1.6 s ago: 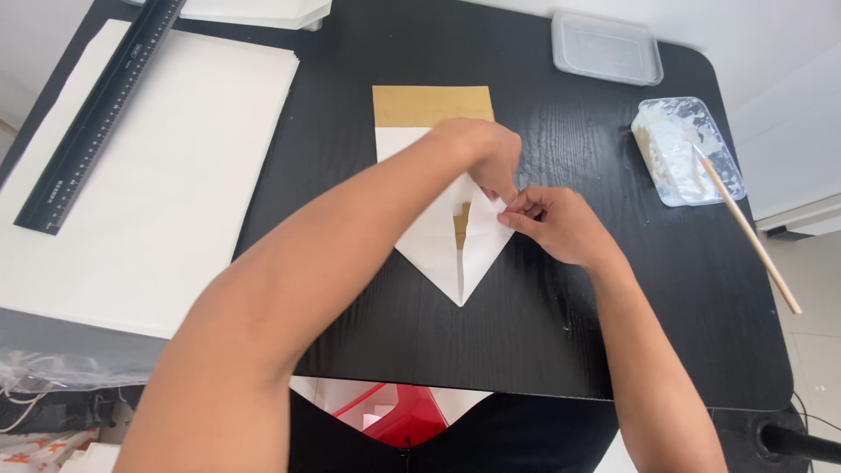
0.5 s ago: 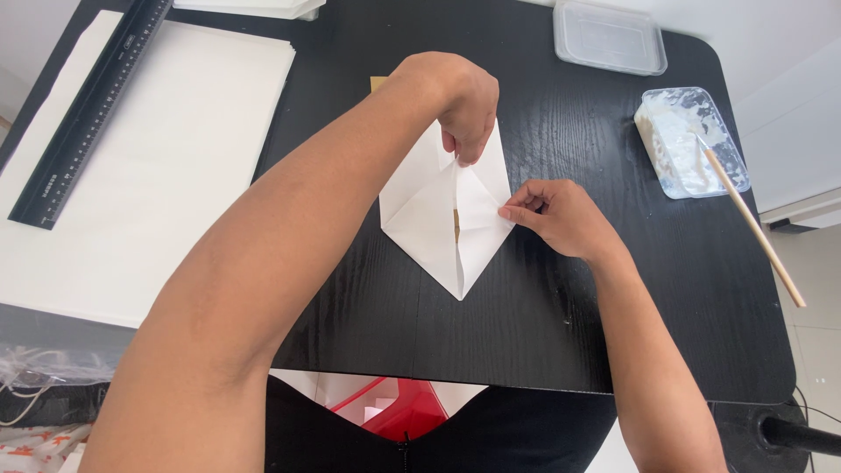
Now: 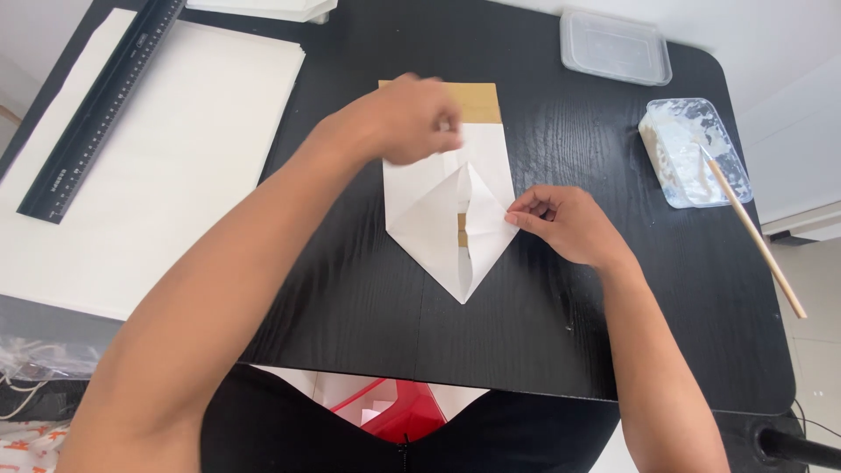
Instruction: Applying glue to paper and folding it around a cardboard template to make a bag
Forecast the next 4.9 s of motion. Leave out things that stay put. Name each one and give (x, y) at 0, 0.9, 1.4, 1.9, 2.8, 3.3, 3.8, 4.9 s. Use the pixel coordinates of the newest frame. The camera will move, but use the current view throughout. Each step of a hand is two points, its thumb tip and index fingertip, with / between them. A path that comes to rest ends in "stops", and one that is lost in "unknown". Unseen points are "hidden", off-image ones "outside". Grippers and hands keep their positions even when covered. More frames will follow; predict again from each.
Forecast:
left hand: (453, 144)/(443, 150) (393, 221)/(398, 218) (396, 222)/(398, 219) (399, 219)/(401, 221) (454, 170)/(460, 165) (459, 153)/(471, 159) (462, 158)/(472, 161) (465, 163)/(472, 159)
right hand: (509, 216)/(509, 220) (412, 199)/(411, 197) (421, 204)/(424, 198) (449, 150)/(454, 153) (479, 179)/(473, 176) (478, 203)/(472, 133) (476, 167)/(473, 134) (488, 148)/(481, 148)

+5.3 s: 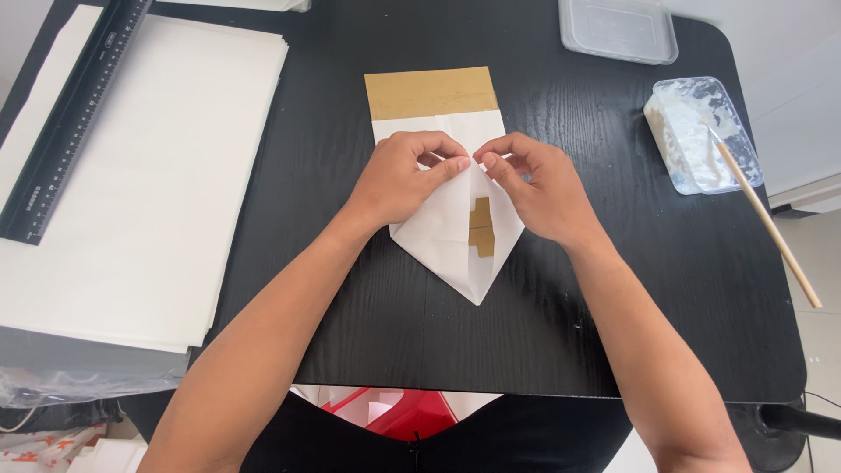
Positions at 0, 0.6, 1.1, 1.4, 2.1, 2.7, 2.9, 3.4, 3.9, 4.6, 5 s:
left hand: (465, 162)/(471, 158) (463, 163)/(468, 158) (429, 196)/(434, 186) (407, 211)/(412, 204) (403, 206)/(411, 200) (404, 200)/(415, 186) (471, 139)/(462, 143) (485, 195)/(480, 175) (491, 197)/(487, 182) (477, 171)/(468, 131) (475, 166)/(463, 134)
right hand: (483, 156)/(477, 156) (474, 163)/(468, 164) (495, 175)/(488, 174) (508, 203)/(507, 200) (509, 212)/(506, 208) (507, 225)/(508, 207) (503, 224)/(514, 209) (505, 227)/(512, 204) (504, 228)/(514, 200) stops

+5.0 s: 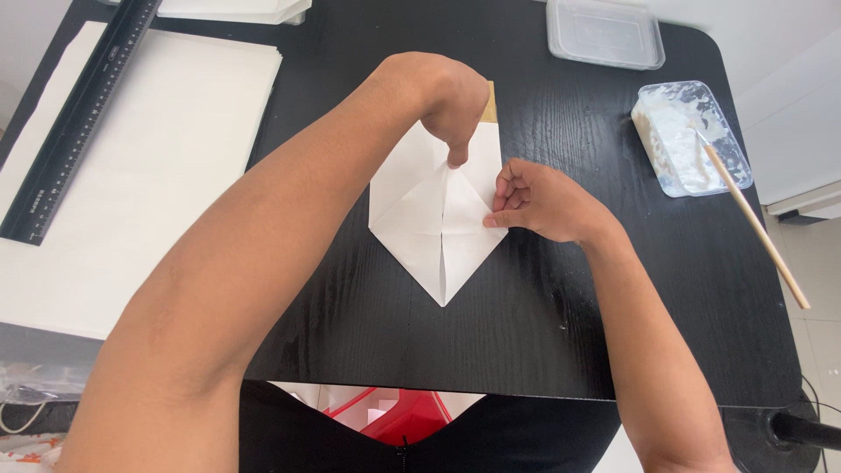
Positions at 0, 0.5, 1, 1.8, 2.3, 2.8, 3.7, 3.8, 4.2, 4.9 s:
left hand: (457, 168)/(447, 137) (464, 144)/(448, 141) (388, 210)/(395, 208) (384, 211)/(392, 212) (384, 207)/(386, 214) (387, 207)/(385, 216) (394, 202)/(399, 201) (395, 201)/(401, 201) stops
right hand: (488, 225)/(502, 203) (486, 225)/(498, 204) (495, 208)/(493, 192) (401, 204)/(403, 195) (429, 165)/(440, 163) (438, 162)/(446, 148) (486, 198)/(476, 169) (488, 201)/(479, 172) (476, 205)/(470, 185) (477, 207)/(472, 184)

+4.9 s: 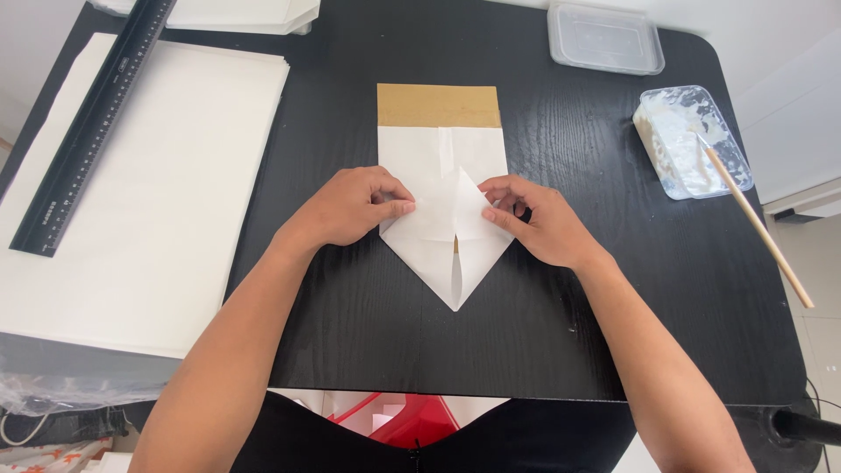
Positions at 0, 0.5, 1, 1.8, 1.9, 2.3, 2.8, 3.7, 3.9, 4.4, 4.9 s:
left hand: (407, 204)/(413, 206) (407, 208)/(408, 203) (396, 239)/(392, 242) (419, 320)/(440, 303) (415, 316)/(441, 305) (407, 293)/(430, 285) (379, 252)/(397, 235) (392, 230)/(399, 226) (409, 198)/(408, 193) (497, 216)/(494, 205) (481, 194)/(481, 179)
right hand: (485, 213)/(479, 191) (488, 217)/(489, 208) (504, 232)/(496, 230) (514, 242)/(493, 232) (513, 244)/(492, 233) (513, 247)/(490, 231) (509, 293)/(481, 282) (512, 226)/(507, 217) stops

